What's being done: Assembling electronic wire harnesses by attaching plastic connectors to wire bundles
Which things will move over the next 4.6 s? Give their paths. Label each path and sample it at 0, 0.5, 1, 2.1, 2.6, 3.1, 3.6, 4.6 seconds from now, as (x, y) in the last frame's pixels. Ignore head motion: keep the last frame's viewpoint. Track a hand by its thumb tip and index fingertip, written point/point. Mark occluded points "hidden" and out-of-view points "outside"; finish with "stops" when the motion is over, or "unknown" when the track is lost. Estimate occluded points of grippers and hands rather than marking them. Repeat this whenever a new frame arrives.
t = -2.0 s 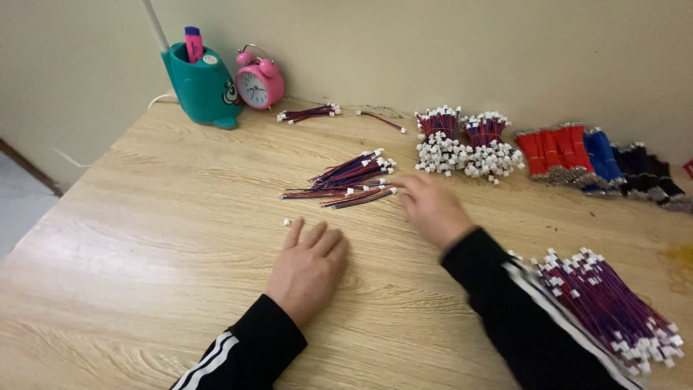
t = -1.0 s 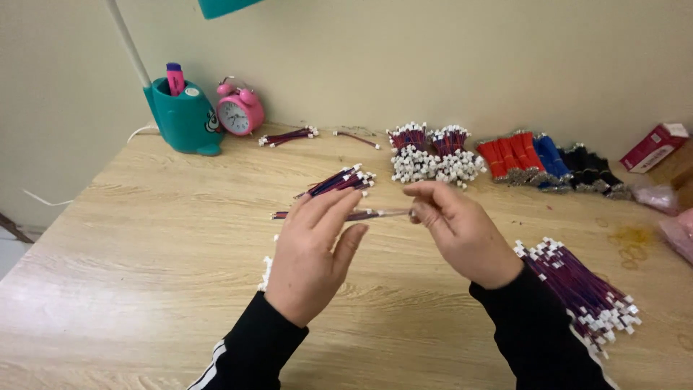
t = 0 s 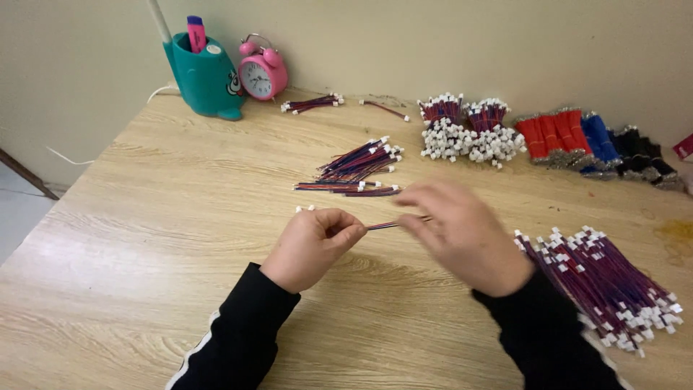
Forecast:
red, blue and black wire set: (390, 224) (371, 219) (372, 219) (371, 220) (365, 216) (364, 216) (364, 216) (367, 225)
left hand: (360, 232)/(361, 233) (354, 220)/(355, 218) (361, 221)/(361, 218) (361, 217)/(363, 216) (350, 213)/(356, 218) stops
right hand: (404, 214)/(395, 196) (379, 218)/(376, 223) (380, 218)/(380, 227) (380, 218)/(378, 229) (377, 213)/(373, 225) (373, 212)/(370, 224) (373, 220)/(371, 223) (373, 226)/(371, 232)

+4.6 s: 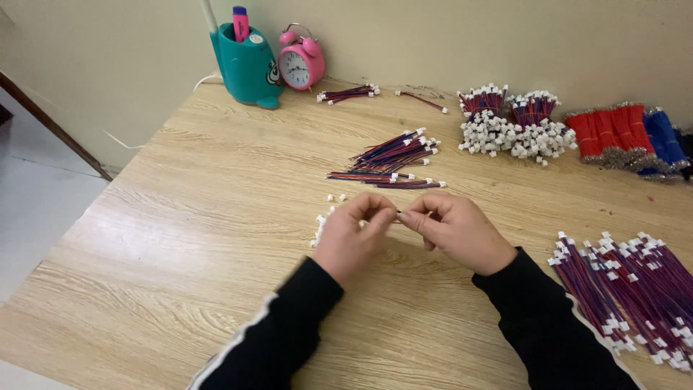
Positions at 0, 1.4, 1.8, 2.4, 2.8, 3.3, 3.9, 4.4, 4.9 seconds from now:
small white plastic connector: hidden (383, 210) (385, 214) (389, 216) (393, 218) (393, 221) (388, 216) stops
left hand: (383, 206)/(384, 205) (378, 210)/(385, 203) (377, 214)/(385, 206) (381, 217)/(388, 209) (386, 219)/(390, 211) (388, 221)/(393, 215) (381, 216)/(386, 210) stops

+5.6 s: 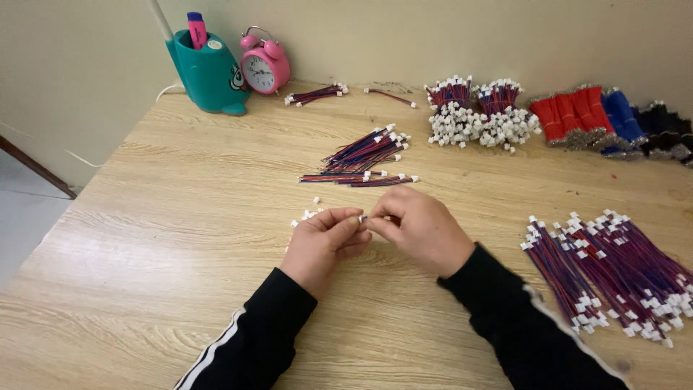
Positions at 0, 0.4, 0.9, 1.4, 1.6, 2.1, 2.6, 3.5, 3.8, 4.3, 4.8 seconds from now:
red, blue and black wire set: (369, 219) (381, 248) stops
small white plastic connector: (362, 219) (361, 233) (361, 251) stops
red, blue and black wire set: hidden hidden (341, 174) (354, 167) (357, 175) (366, 218) (377, 199) (371, 217) (369, 219) (367, 224) (372, 219)
left hand: (357, 219)/(360, 212) (366, 230)/(369, 224) (355, 223)/(359, 215) (336, 208)/(339, 191) (333, 202)/(332, 179) (363, 224)/(366, 220) (336, 211)/(343, 213) (354, 216)/(358, 213) (358, 219)/(360, 219) (359, 219)/(359, 219) (333, 219)/(333, 213)
right hand: (372, 215)/(375, 218) (392, 175)/(390, 170) (366, 178)/(366, 170) (387, 175)/(385, 161) (388, 181)/(388, 166) (368, 226)/(364, 221) (414, 194)/(411, 181) (380, 217)/(380, 221) (377, 219)/(377, 223) (374, 221)/(368, 221) (379, 221)/(381, 225)

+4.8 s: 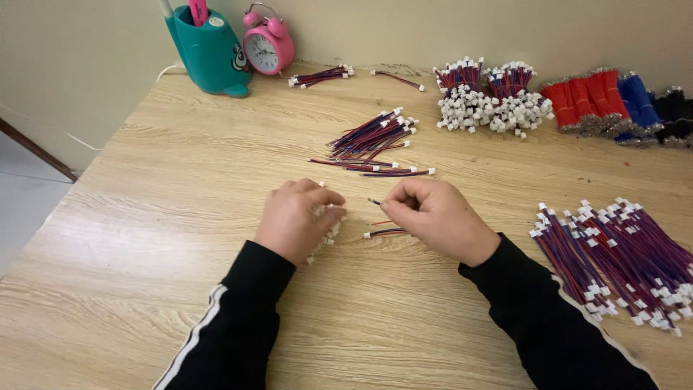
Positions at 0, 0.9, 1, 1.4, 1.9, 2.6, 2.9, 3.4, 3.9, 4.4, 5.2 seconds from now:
small white plastic connector: hidden (357, 207) (361, 202) (370, 207) hidden hidden hidden hidden (365, 207) (368, 208) (373, 212)
left hand: (339, 204)/(339, 198) (355, 214)/(354, 207) (359, 210)/(358, 201) (367, 211)/(367, 205) (367, 210)/(367, 207) (366, 205)/(368, 207) (367, 207)/(368, 209) (368, 207)/(370, 207) (360, 204)/(367, 198) (363, 210)/(369, 198) (369, 214)/(372, 204)

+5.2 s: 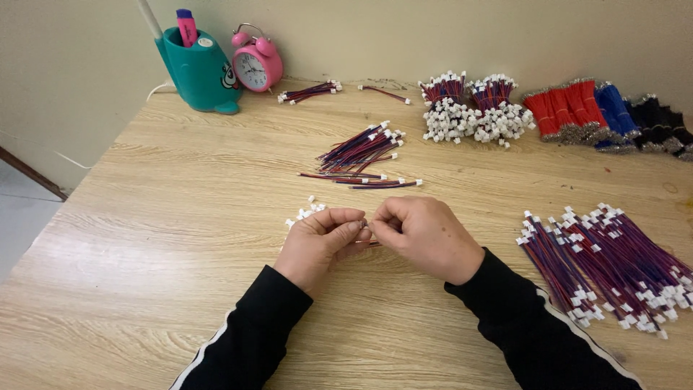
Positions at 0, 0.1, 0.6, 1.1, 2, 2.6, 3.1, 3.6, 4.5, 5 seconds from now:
red, blue and black wire set: (368, 224) (369, 224) (370, 222) (368, 220) (368, 220) (367, 222) (388, 236) stops
small white plastic connector: (363, 223) (364, 223) (359, 221) (357, 220) (357, 219) (358, 222) hidden hidden (351, 243) (351, 243)
red, blue and black wire set: hidden hidden hidden hidden hidden hidden hidden (339, 176) (348, 171) (357, 181)
left hand: (359, 225)/(362, 215) (360, 226)/(363, 216) (353, 221)/(357, 212) (352, 219)/(357, 214) (353, 218)/(358, 213) (353, 220)/(356, 214) (356, 228)/(359, 220) (352, 224)/(356, 218) (334, 209)/(337, 193) (328, 199)/(330, 181)
right hand: (372, 226)/(377, 230) (370, 227)/(375, 231) (366, 226)/(366, 227) (374, 224)/(382, 230) (374, 222)/(383, 225) (373, 215)/(378, 219) (374, 185)/(374, 179) (365, 180)/(367, 178) (372, 177)/(371, 170) (395, 176)/(387, 176)

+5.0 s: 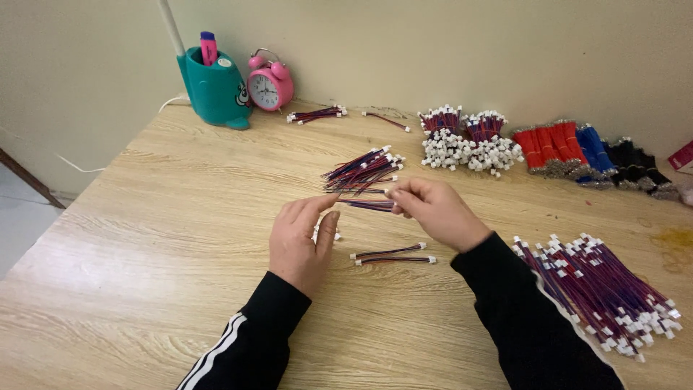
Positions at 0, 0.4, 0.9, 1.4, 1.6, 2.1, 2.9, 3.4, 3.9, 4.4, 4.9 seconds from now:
red, blue and black wire set: (361, 198) (367, 204) (369, 227) (374, 215) (370, 212) (366, 207) (381, 186) (379, 188) (391, 217) (383, 225) (375, 228)
red, blue and black wire set: hidden (337, 188) (335, 210) (335, 210) (336, 207) (339, 206) hidden hidden (335, 197) stops
left hand: (334, 212)/(338, 196) (353, 224)/(353, 199) (355, 229)/(358, 224) (337, 216)/(339, 216) (334, 217)/(334, 212) (327, 212)/(332, 206) (341, 188)/(340, 180) (333, 193)/(338, 164) (367, 222)/(372, 223) (354, 229)/(356, 232) (361, 229)/(362, 227)
right hand: (396, 195)/(388, 195) (390, 204)/(384, 204) (380, 222)/(375, 224) (408, 207)/(400, 211) (403, 206)/(395, 208) (409, 198)/(399, 200) (426, 185)/(417, 185) (421, 188)/(409, 188) (418, 208)/(403, 212) (394, 216)/(390, 209) (385, 230)/(380, 235)

